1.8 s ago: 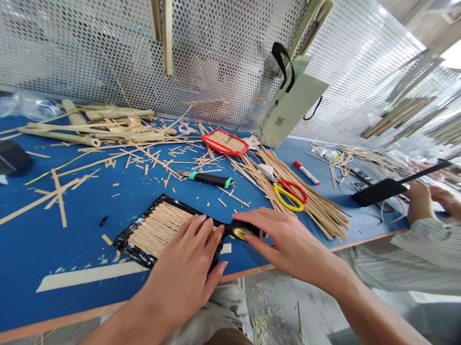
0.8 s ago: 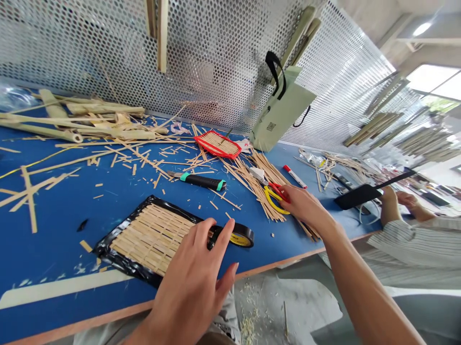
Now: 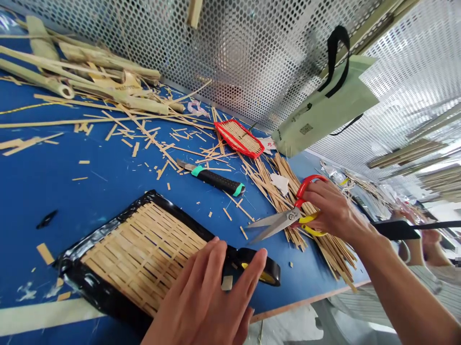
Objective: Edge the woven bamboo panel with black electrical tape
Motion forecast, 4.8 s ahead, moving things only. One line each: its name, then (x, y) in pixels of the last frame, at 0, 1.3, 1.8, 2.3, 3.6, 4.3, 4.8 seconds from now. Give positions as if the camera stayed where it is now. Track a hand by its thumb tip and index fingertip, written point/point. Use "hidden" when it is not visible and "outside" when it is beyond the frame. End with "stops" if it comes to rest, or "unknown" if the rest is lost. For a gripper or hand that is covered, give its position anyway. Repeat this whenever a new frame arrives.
woven bamboo panel with black taped edges: (144, 261) (143, 260) (142, 260) (141, 260) (131, 277) (151, 297) hidden
roll of black electrical tape: (258, 267) (257, 266) (255, 265) (257, 267) (291, 242) stops
scissors with red and yellow handles: (294, 216) (268, 206) (271, 201) (274, 197) (301, 208) (318, 213) (318, 213)
left hand: (240, 292)/(260, 248) (238, 291)/(259, 250) (240, 291)/(256, 252) (238, 293)/(262, 252) (245, 320)/(258, 240) (152, 212)/(153, 182) unknown
right hand: (290, 218)/(296, 203) (258, 202)/(271, 192) unknown

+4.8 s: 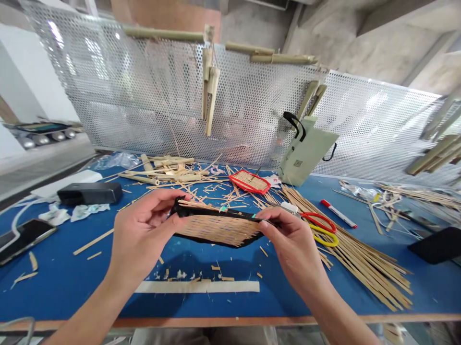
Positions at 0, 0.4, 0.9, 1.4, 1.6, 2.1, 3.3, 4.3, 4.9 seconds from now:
woven bamboo panel with black taped edges: (218, 226) (210, 224) (211, 229) (212, 237) (213, 245) (210, 273) (221, 272) (226, 235) (211, 237)
left hand: (188, 210)/(183, 196) (188, 213)/(186, 209) (185, 210)/(184, 224) unknown
right hand: (256, 220)/(257, 220) (243, 205)/(244, 208) (246, 206)/(245, 213) (237, 209)/(237, 216) (235, 210)/(235, 218) (221, 223)/(230, 214) (232, 225)/(236, 212) (251, 206)/(257, 198) (252, 213)/(254, 209)

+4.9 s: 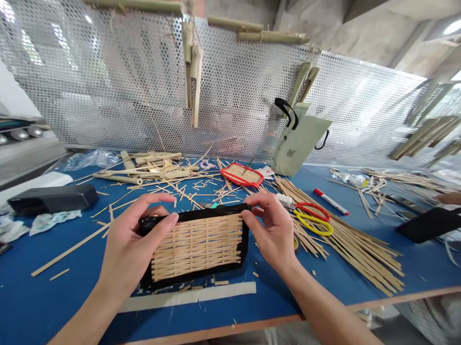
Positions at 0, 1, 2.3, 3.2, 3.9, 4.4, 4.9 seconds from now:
woven bamboo panel with black taped edges: (196, 245) (193, 247) (201, 234) (206, 241) (206, 273) (204, 284) (196, 293)
left hand: (178, 211)/(172, 202) (178, 212)/(167, 199) (185, 257)/(196, 254) (219, 299)/(222, 246) (192, 233)/(191, 246) (200, 242)/(181, 262) (200, 247)/(186, 267)
right hand: (245, 210)/(247, 205) (238, 212)/(245, 226) (237, 218)/(235, 220) (217, 234)/(216, 227) (213, 241)/(211, 238) (207, 250)/(205, 247) (208, 255)/(206, 236)

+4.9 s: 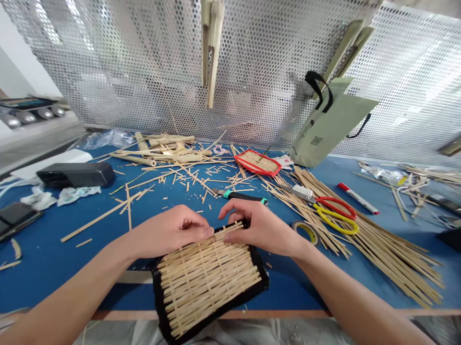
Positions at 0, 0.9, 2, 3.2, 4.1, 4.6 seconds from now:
woven bamboo panel with black taped edges: (209, 278) (203, 278) (200, 272) (200, 266) (197, 268) (197, 268)
roll of black electrical tape: (305, 234) (305, 234) (305, 234) (308, 233) (219, 216) (220, 211)
left hand: (213, 234)/(198, 251) (214, 240)/(217, 230) (212, 233)/(215, 216) (210, 221)/(211, 209) (204, 207)/(209, 211) (198, 202)/(197, 210)
right hand: (222, 242)/(220, 223) (228, 219)/(225, 211) (227, 219)/(237, 227) (308, 243)/(311, 244) (222, 231)/(224, 236) (223, 217)/(232, 222)

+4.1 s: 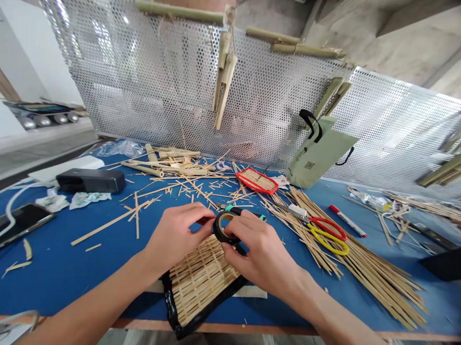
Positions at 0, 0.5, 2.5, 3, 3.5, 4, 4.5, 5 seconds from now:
roll of black electrical tape: (227, 228) (228, 224) (202, 229) (206, 255) (200, 228) (190, 212) (189, 209) (190, 214)
scissors with red and yellow handles: (320, 231) (320, 231) (357, 227) (275, 223) (250, 210) (229, 199) stops
left hand: (213, 219)/(217, 223) (208, 214)/(206, 222) (194, 203)/(186, 208) (207, 217)/(201, 224) (197, 201)/(195, 207) (187, 190)/(183, 196) (189, 187)/(188, 193) (191, 189)/(190, 196)
right hand: (228, 242)/(231, 247) (230, 229)/(237, 234) (349, 225)/(345, 220) (277, 245)/(270, 216) (246, 228)/(248, 206) (229, 213)/(231, 195) stops

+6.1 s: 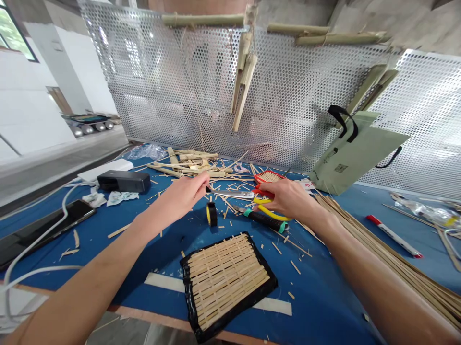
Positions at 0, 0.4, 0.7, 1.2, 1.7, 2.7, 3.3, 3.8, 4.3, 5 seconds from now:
woven bamboo panel with black taped edges: (226, 280) (226, 280) (226, 280) (226, 280) (225, 281) (220, 272) (218, 287) stops
scissors with red and yellow handles: (254, 196) (264, 200) (279, 208) stops
small piece of black tape: (208, 189) (219, 188) (236, 231) (257, 219) (253, 241) (255, 223) (253, 232) (251, 235) (249, 229) (248, 236)
left hand: (205, 186)/(206, 191) (212, 185)/(217, 188) (226, 220)/(233, 227) (235, 216)/(235, 213) (189, 255)/(182, 265) unknown

